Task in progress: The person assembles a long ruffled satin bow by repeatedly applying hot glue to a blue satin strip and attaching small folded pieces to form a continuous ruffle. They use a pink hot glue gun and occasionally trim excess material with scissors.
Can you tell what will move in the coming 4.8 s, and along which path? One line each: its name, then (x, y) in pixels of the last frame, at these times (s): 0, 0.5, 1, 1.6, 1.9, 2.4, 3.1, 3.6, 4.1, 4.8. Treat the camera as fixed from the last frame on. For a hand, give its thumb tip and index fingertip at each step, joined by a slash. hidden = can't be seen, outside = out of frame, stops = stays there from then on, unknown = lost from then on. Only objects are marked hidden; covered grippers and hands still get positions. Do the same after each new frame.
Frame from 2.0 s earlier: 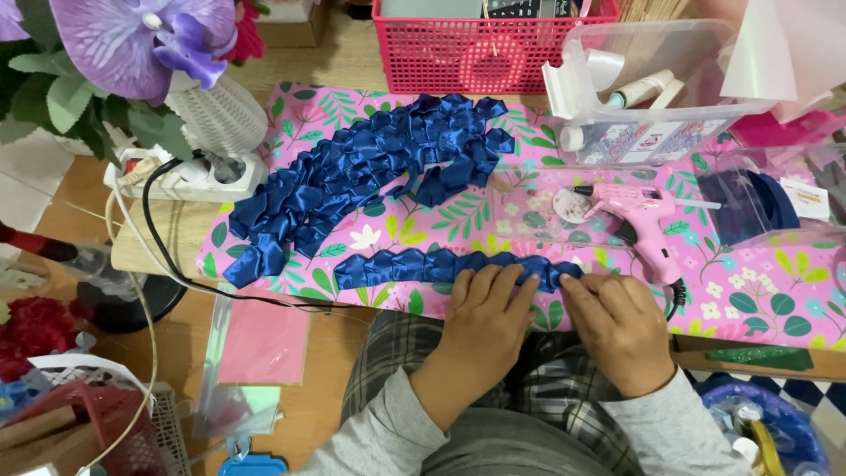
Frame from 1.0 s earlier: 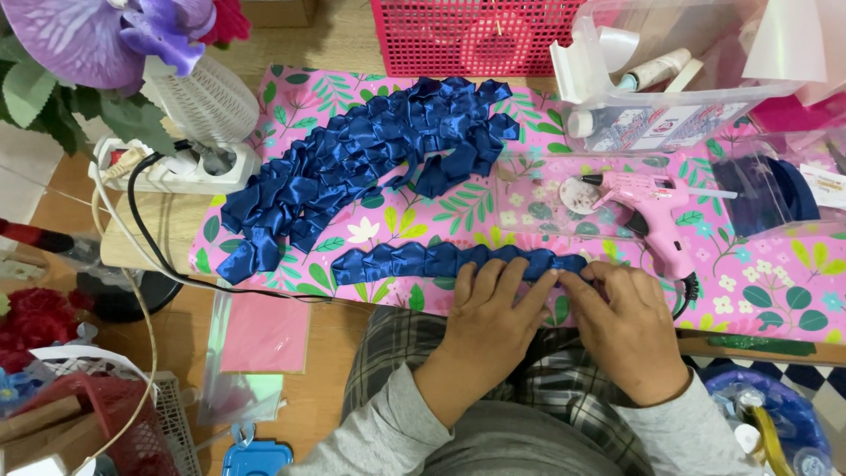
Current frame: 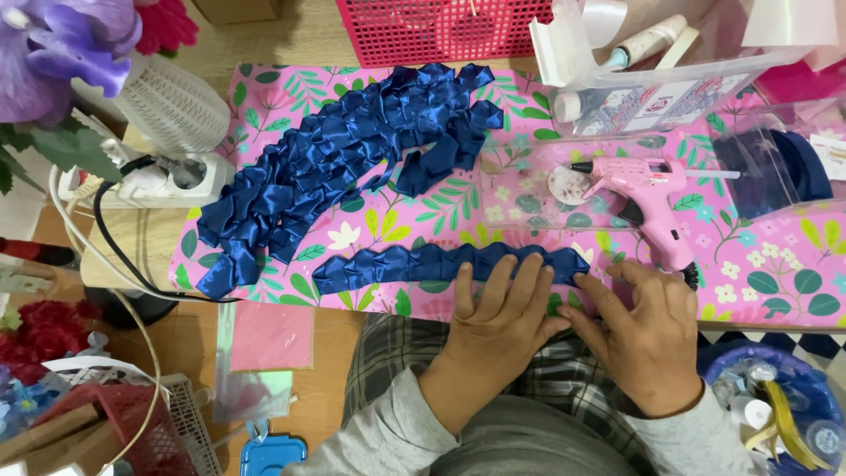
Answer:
left hand: (575, 318)/(547, 272) (577, 320)/(548, 275) (568, 343)/(542, 271) (394, 311)/(345, 268) (387, 314)/(343, 287) (412, 314)/(370, 273) (292, 165)/(284, 171) (264, 157)/(241, 153) (352, 155)/(335, 105) (394, 185)/(397, 136)
right hand: (565, 302)/(584, 275) (570, 308)/(588, 279) (576, 321)/(612, 281) (581, 316)/(616, 284) (580, 314)/(612, 285) (581, 319)/(618, 287) (601, 322)/(640, 289) (604, 315)/(640, 284) (604, 323)/(638, 293) (608, 331)/(636, 303)

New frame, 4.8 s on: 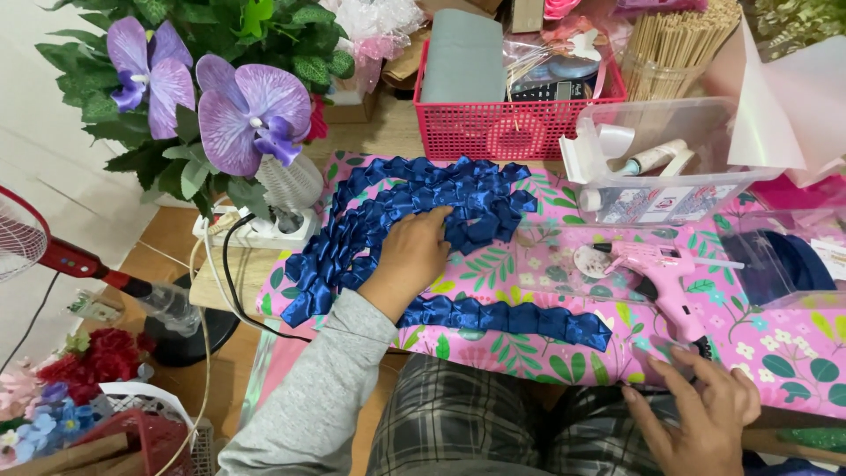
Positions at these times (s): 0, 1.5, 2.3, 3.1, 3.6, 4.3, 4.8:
folded blue satin petal: hidden (635, 446) (645, 438) (650, 443) (648, 441) (592, 301) (550, 276)
left hand: (442, 245)/(449, 207) (461, 354)/(405, 304) (525, 363)/(488, 309) (565, 361)/(530, 314) (581, 382)/(562, 324) (520, 332)/(502, 294) (471, 251)/(461, 231)
right hand: (630, 391)/(654, 363) (619, 437)/(620, 434) (632, 433)/(636, 425) (635, 435)/(639, 432) (635, 435)/(635, 435) (593, 315)/(600, 280) (551, 295)/(567, 262)

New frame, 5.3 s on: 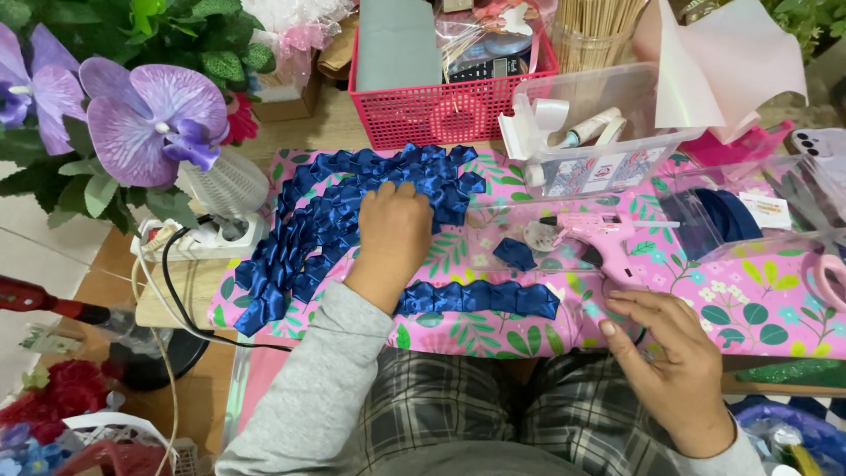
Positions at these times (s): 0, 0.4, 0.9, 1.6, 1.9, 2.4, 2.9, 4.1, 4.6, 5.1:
pink hot glue gun: (603, 239) (603, 239) (603, 239) (603, 239) (603, 239) (603, 239) (603, 239) (614, 308) (570, 310) (582, 314)
folded blue satin petal: hidden hidden (448, 217) (526, 249) stops
left hand: (421, 208)/(416, 215) (435, 236)/(433, 227) (431, 247)/(437, 251) (441, 255)/(443, 242) (462, 260)/(461, 257) (481, 280)/(476, 263) (526, 344)/(522, 302) (535, 340)/(516, 291) (538, 352)/(518, 301) (537, 352)/(520, 305)
right hand: (606, 325)/(610, 305) (623, 341)/(624, 326) (626, 346)/(625, 337) (634, 352)/(633, 348) (634, 353)/(633, 349) (634, 350)/(631, 342) (614, 273)/(643, 250) (631, 347)/(618, 332) (583, 336)/(579, 298) (592, 338)/(590, 307)

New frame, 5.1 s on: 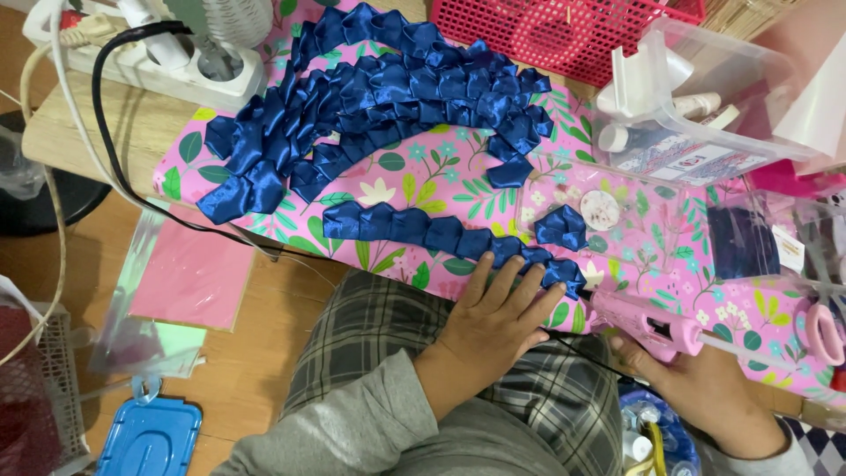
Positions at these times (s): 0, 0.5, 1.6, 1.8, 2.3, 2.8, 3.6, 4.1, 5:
pink hot glue gun: (648, 327) (704, 261) (693, 247) stops
folded blue satin petal: (566, 226) (566, 226) (577, 235) (643, 240) (594, 295) (589, 296) (591, 295) (592, 296) (609, 305)
left hand: (544, 336)/(560, 289) (544, 332)/(560, 286) (559, 340)/(567, 299) (551, 337)/(564, 295) (562, 340)/(569, 298) (566, 341)/(569, 299) (553, 334)/(568, 300) (558, 332)/(569, 299) (545, 336)/(575, 301)
right hand: (618, 342)/(616, 307) (677, 290)/(685, 305) (589, 240)/(587, 229) (672, 257)/(682, 244) (595, 317)/(602, 300) (587, 315)/(590, 296) (581, 316)/(589, 293) (577, 337)/(578, 295) (618, 349)/(638, 299)

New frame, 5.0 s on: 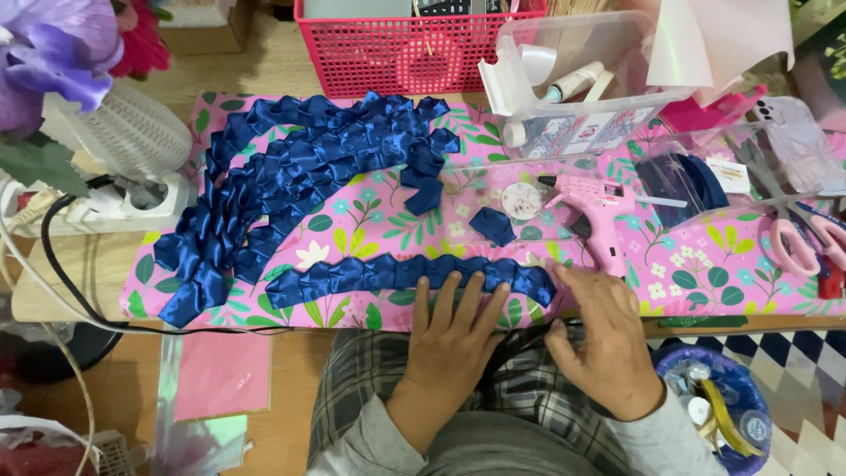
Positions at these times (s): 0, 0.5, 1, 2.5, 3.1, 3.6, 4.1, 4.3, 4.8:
pink hot glue gun: (595, 209) (595, 209) (595, 209) (595, 209) (603, 189) (634, 259) (611, 286) (602, 289) (611, 287)
left hand: (502, 329)/(507, 288) (500, 333)/(504, 285) (502, 326)/(506, 287) (535, 328)/(527, 271) (532, 325)/(527, 271) (512, 301)/(526, 271) (508, 307)/(522, 275) (508, 309)/(520, 276) (499, 307)/(519, 279)
right hand: (561, 322)/(557, 270) (543, 302)/(543, 283) (554, 289)/(545, 283) (593, 249)/(611, 223) (589, 224)/(618, 223) (626, 299)/(612, 291) (608, 317)/(602, 307) (599, 318)/(592, 299) (610, 317)/(607, 299)

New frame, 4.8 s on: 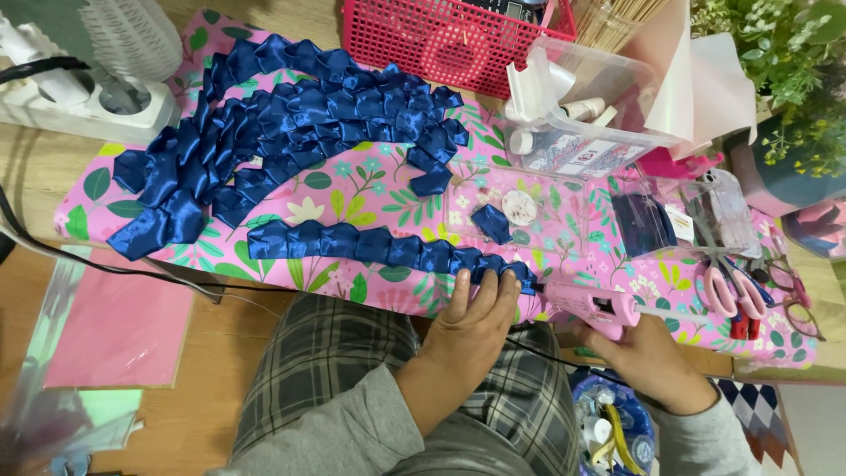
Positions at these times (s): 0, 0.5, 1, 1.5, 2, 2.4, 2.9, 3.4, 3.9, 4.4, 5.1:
pink hot glue gun: (592, 304) (608, 227) (601, 223) stops
long blue satin ruffle strip: (395, 250) (395, 250) (395, 250) (395, 250) (395, 250) (395, 250) (395, 250) (395, 250) (395, 250) (407, 263) (422, 262)
folded blue satin petal: (490, 222) (490, 222) (490, 222) (488, 211) (554, 275) (546, 287) (548, 290) (548, 293) stops
left hand: (489, 307)/(514, 282) (494, 307)/(514, 283) (498, 307)/(517, 285) (506, 316)/(519, 287) (502, 320)/(524, 286) (505, 319)/(524, 290) (502, 325)/(522, 291) (503, 319)/(521, 293) (504, 332)/(520, 294) (509, 316)/(536, 299) (514, 347)/(539, 307)
right hand: (582, 332)/(579, 316) (607, 255)/(628, 251) (578, 226)/(596, 228) (501, 234)/(491, 218) (577, 286)/(565, 263) (564, 307)/(554, 288) (568, 306)/(541, 288) (564, 313)/(531, 291) (606, 327)/(592, 285) (583, 329)/(558, 311) (581, 350)/(577, 319)

